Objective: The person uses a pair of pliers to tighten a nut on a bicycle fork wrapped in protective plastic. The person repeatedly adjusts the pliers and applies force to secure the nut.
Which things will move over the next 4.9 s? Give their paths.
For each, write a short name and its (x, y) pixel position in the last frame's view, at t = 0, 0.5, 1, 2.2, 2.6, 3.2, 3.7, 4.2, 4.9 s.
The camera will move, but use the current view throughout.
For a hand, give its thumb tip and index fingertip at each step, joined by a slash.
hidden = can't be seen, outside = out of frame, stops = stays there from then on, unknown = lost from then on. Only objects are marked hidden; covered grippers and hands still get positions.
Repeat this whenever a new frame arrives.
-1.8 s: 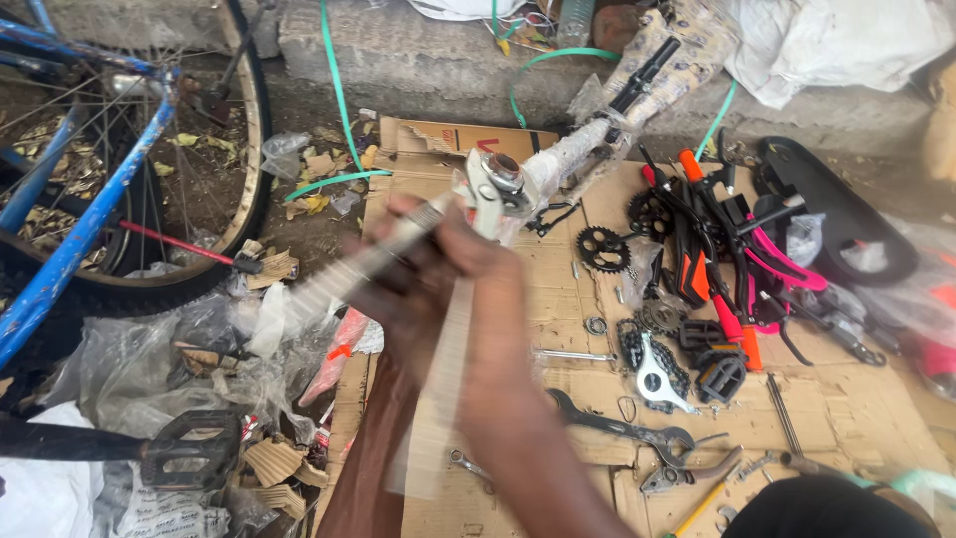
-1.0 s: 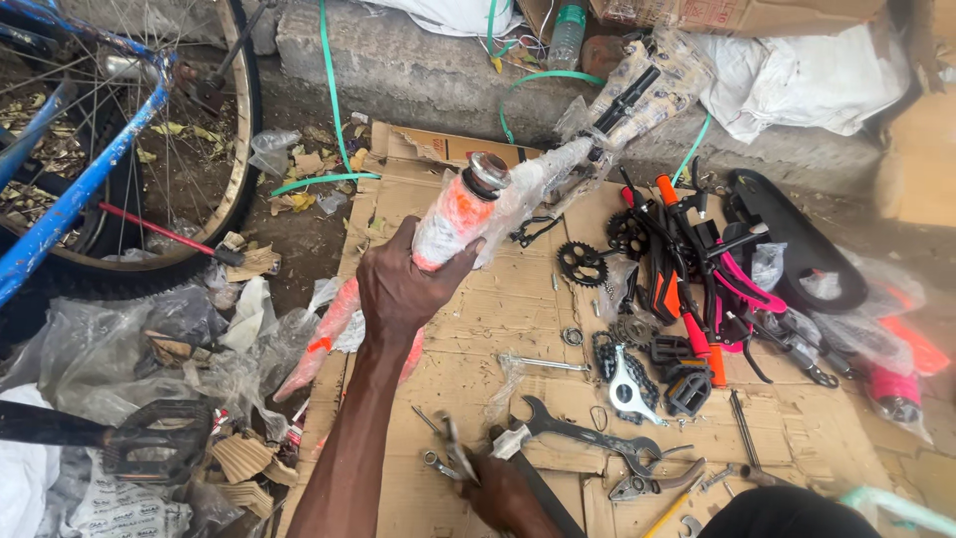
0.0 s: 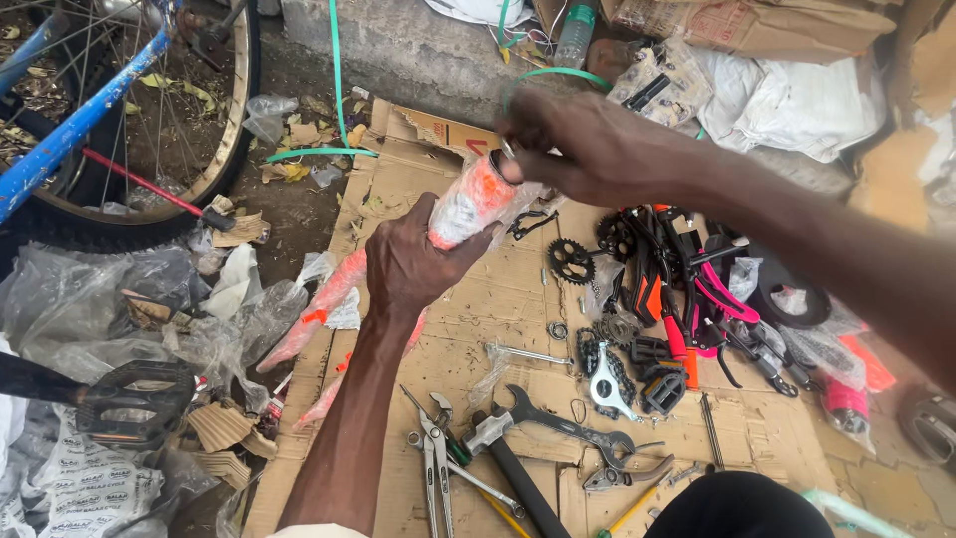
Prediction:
silver slip-joint pliers: (435, 463) (435, 463) (435, 463) (598, 317) (586, 267) (588, 241) (595, 252) (573, 243) (574, 228)
right hand: (507, 170)/(506, 140) (520, 184)/(503, 143) (546, 232)/(570, 211) (600, 372)/(568, 311) (605, 309)/(554, 261) (607, 267)/(550, 227) (600, 292)/(542, 248) (594, 278)/(534, 237) (575, 224)/(499, 209)

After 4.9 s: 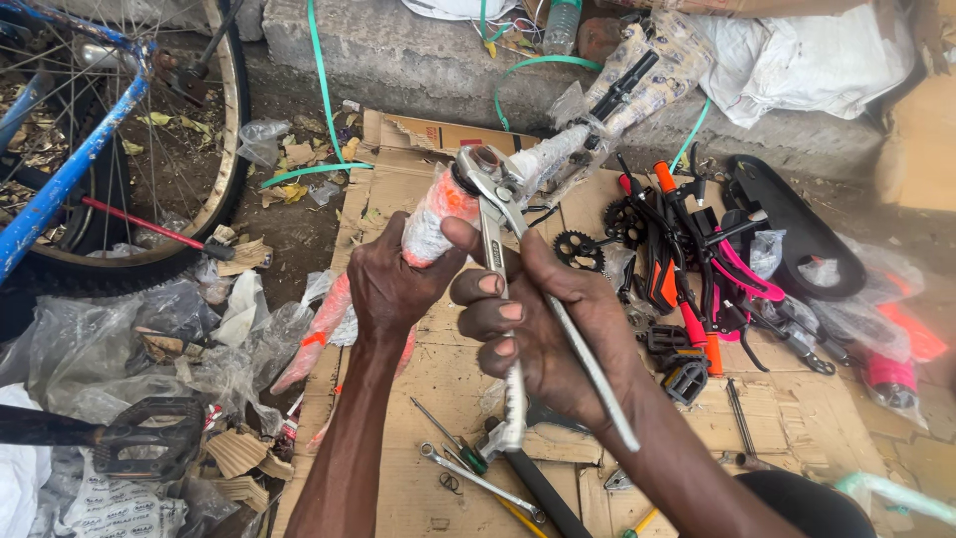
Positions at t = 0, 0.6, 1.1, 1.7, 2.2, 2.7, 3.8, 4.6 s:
silver slip-joint pliers: (514, 254) (530, 256) (525, 284) (511, 261) (413, 230) (527, 268) (460, 260) (464, 261)
left hand: (461, 246)/(419, 243) (473, 248)/(427, 245) (461, 252)/(425, 241) (457, 254)/(419, 244) (440, 226)/(398, 225) (474, 252)/(431, 240) (443, 239)/(422, 232) (401, 209)/(378, 200)
right hand: (535, 238)/(454, 230) (551, 230)/(486, 251) (543, 269)/(463, 275) (523, 242)/(451, 257) (434, 174)/(377, 174) (524, 242)/(477, 279) (466, 226)/(421, 242) (475, 232)/(426, 253)

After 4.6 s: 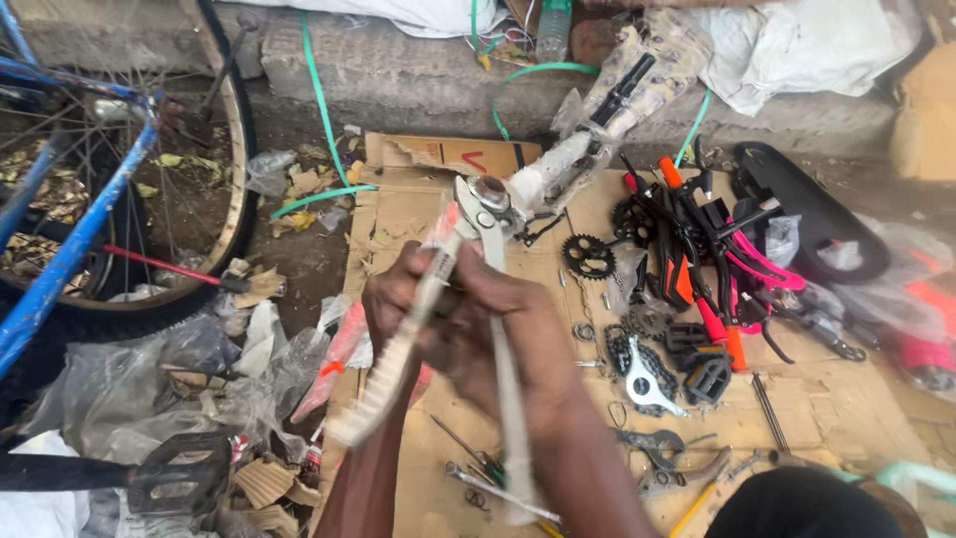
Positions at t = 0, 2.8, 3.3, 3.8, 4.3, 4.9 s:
silver slip-joint pliers: (463, 291) (411, 287) (500, 310) (520, 299) (481, 302) (575, 313)
plastic-wrapped orange bicycle fork and frame: (445, 229) (482, 249) (445, 247) (448, 245) (438, 236) (448, 243)
left hand: (403, 235)/(380, 229) (383, 265)/(386, 249) (450, 266)/(423, 251) (465, 274)/(427, 254) (460, 275)/(418, 261) (474, 267)/(431, 264)
right hand: (475, 256)/(429, 280) (451, 234)/(391, 236) (495, 245)/(452, 276) (517, 252)/(481, 290) (487, 246)/(442, 286) (569, 283)/(530, 298)

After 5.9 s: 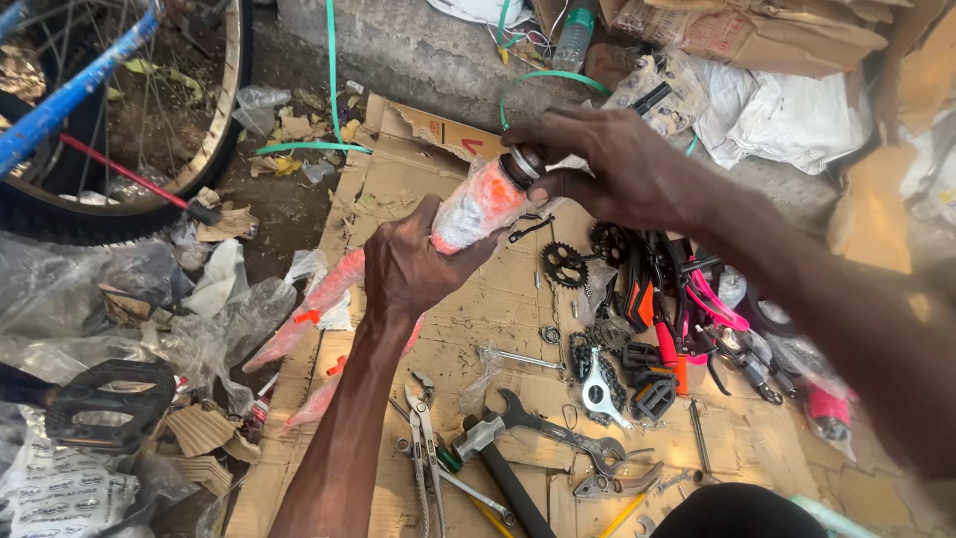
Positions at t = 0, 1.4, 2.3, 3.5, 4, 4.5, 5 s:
silver slip-joint pliers: (424, 448) (424, 448) (413, 438) (639, 284) (620, 251) (633, 249) (618, 255)
right hand: (531, 192)/(506, 134) (524, 185)/(509, 147) (406, 482)/(430, 426) (627, 328)/(547, 298) (602, 299)/(522, 281) (603, 289)/(521, 266) (597, 292)/(513, 275)

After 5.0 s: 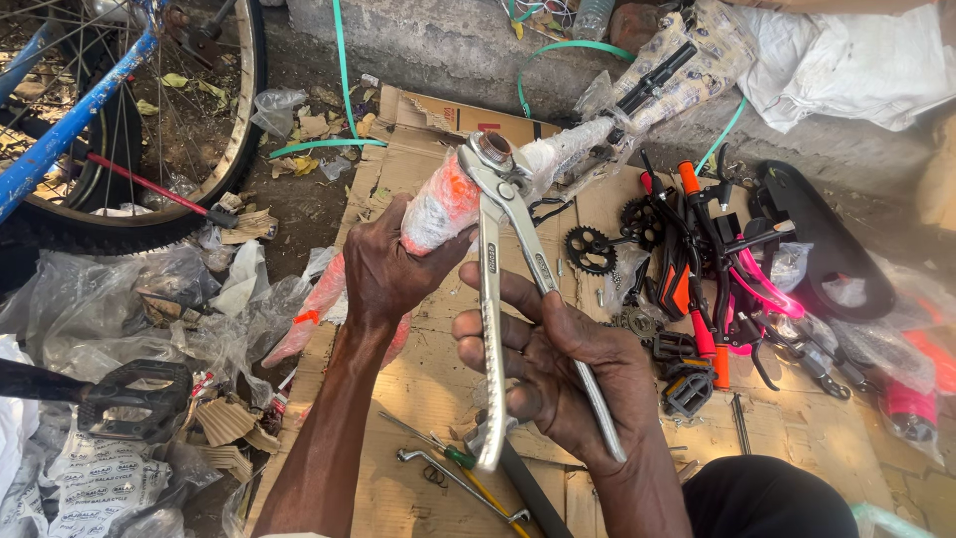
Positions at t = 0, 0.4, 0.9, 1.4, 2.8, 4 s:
silver slip-joint pliers: (515, 266) (515, 264) (498, 246) (453, 258) (437, 253) (476, 290)
left hand: (473, 235)/(432, 221) (472, 236)/(431, 220) (456, 230)/(424, 223) (388, 232)/(362, 215) (407, 195)/(418, 165) (460, 234)/(423, 220)
right hand: (557, 295)/(470, 276) (557, 297)/(472, 273) (529, 263)/(445, 240) (480, 267)/(403, 238) (467, 245)/(393, 243) (499, 289)/(408, 319)

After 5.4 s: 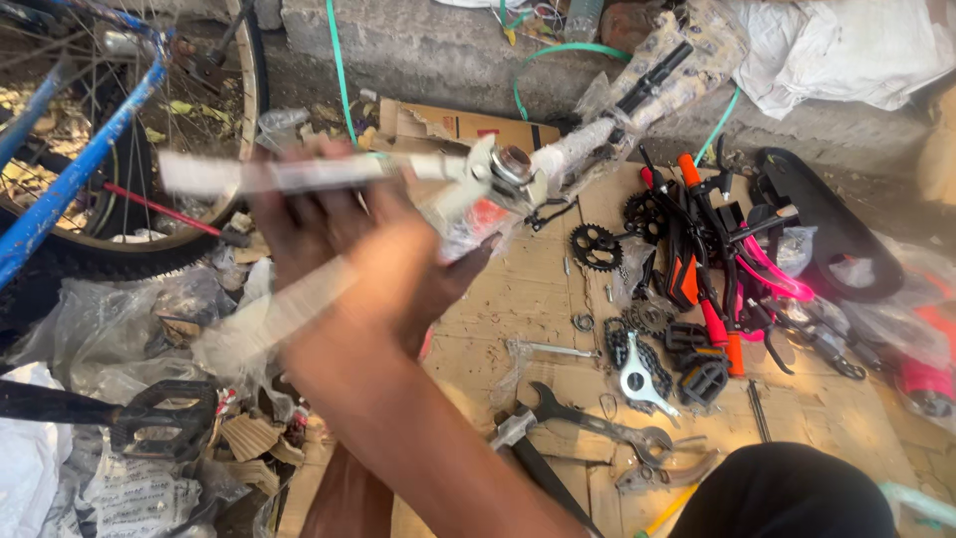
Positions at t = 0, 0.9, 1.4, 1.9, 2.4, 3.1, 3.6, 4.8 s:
silver slip-joint pliers: (381, 209) (381, 180) (512, 266) (449, 263) (479, 263) (496, 269) (497, 267) (410, 241)
plastic-wrapped orange bicycle fork and frame: (472, 224) (463, 221) (448, 212) (468, 218) (452, 201) (449, 212) stops
round metal headset nut: (511, 163) (500, 156) (504, 153) (511, 154) (505, 150) (506, 151) (507, 155) (495, 147)
left hand: (439, 228)/(354, 179) (300, 184)/(341, 149) (469, 238)/(434, 234) (421, 206)/(408, 198) (394, 257)/(385, 230) (472, 244)/(441, 247) (477, 249)/(445, 249) (331, 257)/(308, 194)
right hand: (415, 200)/(329, 208) (378, 167)/(286, 161) (521, 242)/(449, 293) (463, 194)/(399, 212) (484, 211)/(396, 228) (501, 243)/(413, 283) (503, 241)/(412, 283) (405, 171)/(296, 182)

